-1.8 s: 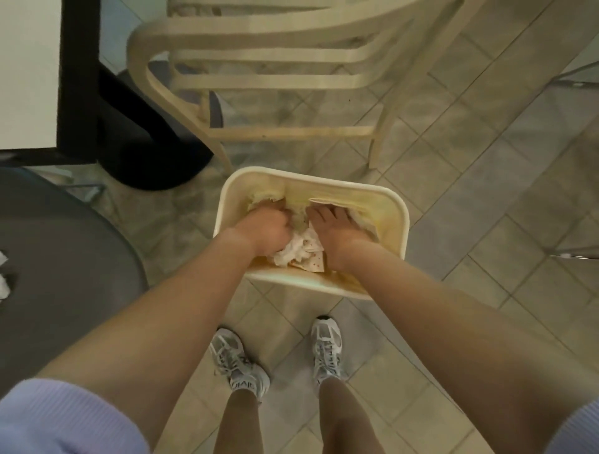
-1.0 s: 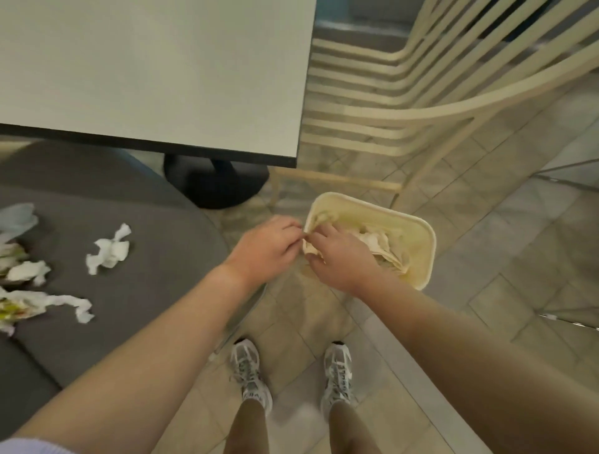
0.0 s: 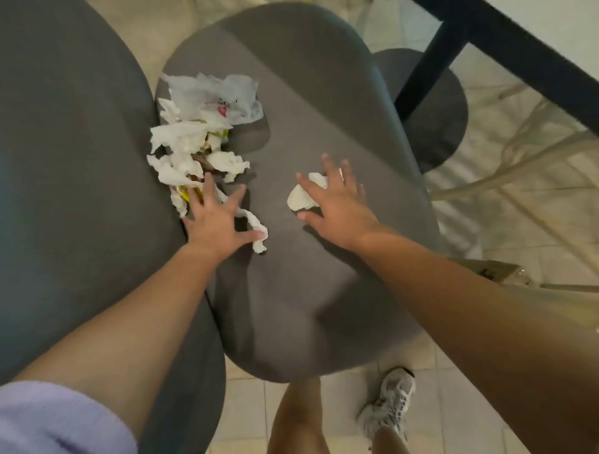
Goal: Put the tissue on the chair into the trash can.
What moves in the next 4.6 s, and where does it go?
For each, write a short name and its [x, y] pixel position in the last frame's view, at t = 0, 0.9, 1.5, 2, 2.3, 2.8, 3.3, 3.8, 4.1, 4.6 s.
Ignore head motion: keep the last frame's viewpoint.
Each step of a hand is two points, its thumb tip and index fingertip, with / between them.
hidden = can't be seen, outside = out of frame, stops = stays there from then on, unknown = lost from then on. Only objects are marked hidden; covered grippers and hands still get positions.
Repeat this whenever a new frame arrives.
small crumpled white tissue: [305, 193] [345, 233] [490, 281] outside outside outside hidden hidden hidden hidden
long tissue with colorful wrapper: [229, 208] [305, 221] [496, 273] outside outside outside outside stops
left hand: [263, 234]/[243, 186] [302, 250]/[304, 245] [467, 298]/[472, 297] outside outside outside/[591, 356] outside [580, 339]/outside [363, 249]/[394, 229] [218, 179]/[227, 150]
right hand: [302, 210]/[299, 171] [355, 235]/[350, 226] [531, 300]/[512, 290] outside outside outside outside outside [519, 274]/[487, 235] [287, 151]/[282, 124]

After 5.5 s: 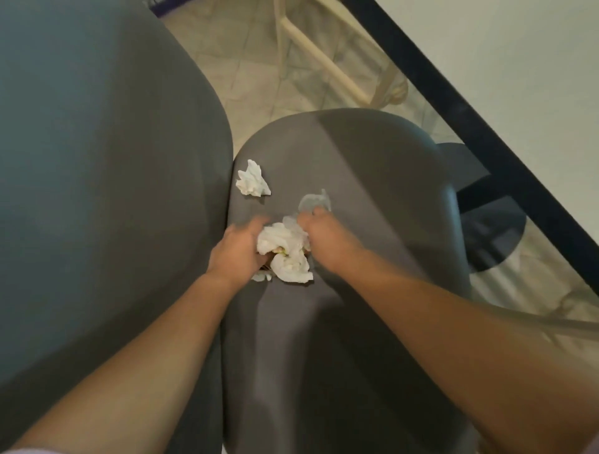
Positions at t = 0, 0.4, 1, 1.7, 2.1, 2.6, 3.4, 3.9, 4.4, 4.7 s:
translucent plastic bag: [314, 206] [333, 254] [368, 344] outside outside outside outside outside stops
large crumpled white tissue: [285, 249] [300, 283] [320, 343] outside outside outside outside outside hidden hidden
left hand: [269, 250]/[269, 220] [259, 277]/[273, 273] [307, 330]/[325, 324] outside outside outside outside outside [306, 333]/[321, 297] [280, 301]/[309, 255]
right hand: [312, 232]/[302, 222] [335, 272]/[328, 259] [374, 351]/[382, 368] outside outside outside outside outside [369, 355]/[362, 326] [320, 323]/[308, 287]

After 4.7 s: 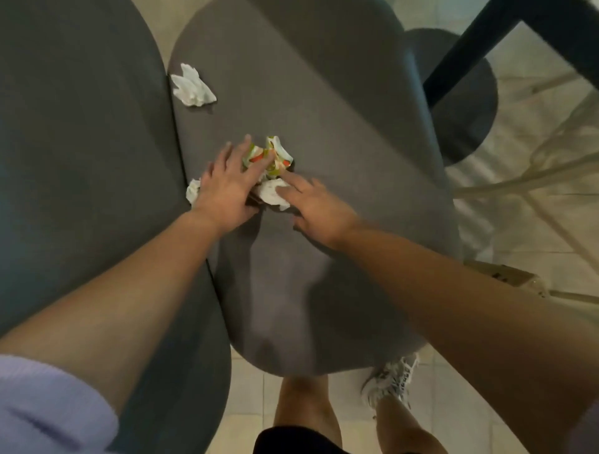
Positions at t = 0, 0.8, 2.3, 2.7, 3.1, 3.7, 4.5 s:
colorful wrapper with brown paper: [269, 159] [302, 181] outside outside outside outside outside
crumpled white tissue wad: [273, 193] [308, 208] outside outside outside outside outside
left hand: [253, 208]/[270, 152] [290, 210]/[299, 190] outside outside outside outside [245, 207]/[226, 175]
right hand: [296, 216]/[276, 185] [319, 210]/[314, 193] outside outside outside outside [293, 198]/[292, 181]

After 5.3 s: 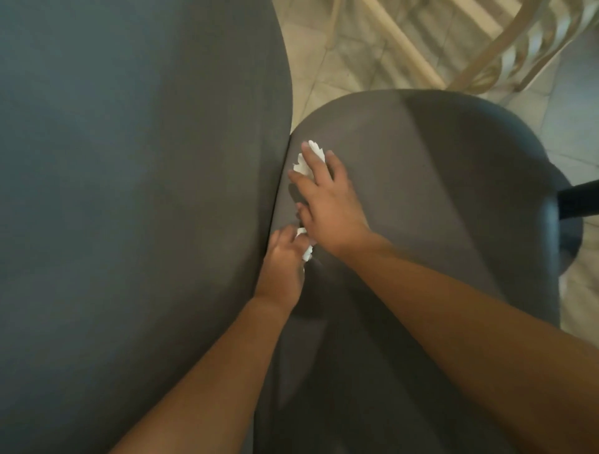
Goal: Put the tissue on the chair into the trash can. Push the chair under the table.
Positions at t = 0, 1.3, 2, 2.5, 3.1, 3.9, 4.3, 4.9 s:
twisted white tissue: [304, 245] [460, 362] outside outside outside outside outside hidden
small folded white tissue: [310, 159] [507, 367] outside outside outside outside outside hidden
left hand: [293, 263]/[308, 251] [453, 367]/[496, 355] outside outside outside unknown
right hand: [305, 198]/[294, 168] [518, 402]/[495, 372] outside outside outside unknown

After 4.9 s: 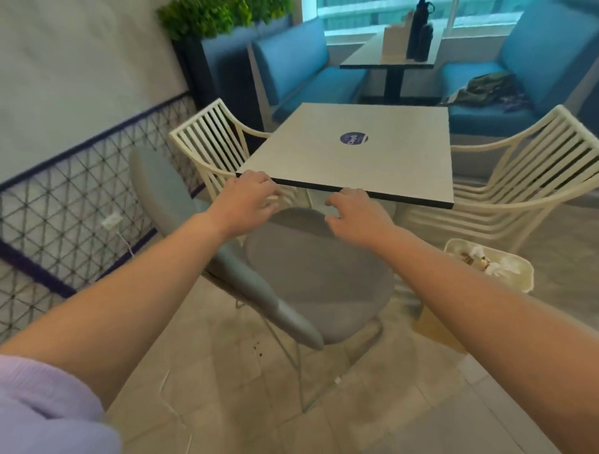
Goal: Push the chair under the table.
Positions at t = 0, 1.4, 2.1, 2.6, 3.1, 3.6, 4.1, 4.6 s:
gray upholstered chair: [271, 276] [153, 240] [157, 240] [189, 259] [186, 264] [189, 258] [216, 261] [229, 258]
left hand: [278, 202]/[282, 192] [140, 202]/[158, 187] [146, 200]/[152, 187] [181, 226]/[180, 208] [159, 205]/[187, 188] [169, 205]/[175, 207] [196, 210]/[189, 213] [218, 202]/[203, 218]
right hand: [330, 215]/[329, 203] [126, 194]/[174, 210] [140, 212]/[172, 212] [192, 237]/[234, 231] [159, 217]/[214, 209] [182, 211]/[212, 231] [216, 213]/[247, 233] [263, 205]/[285, 232]

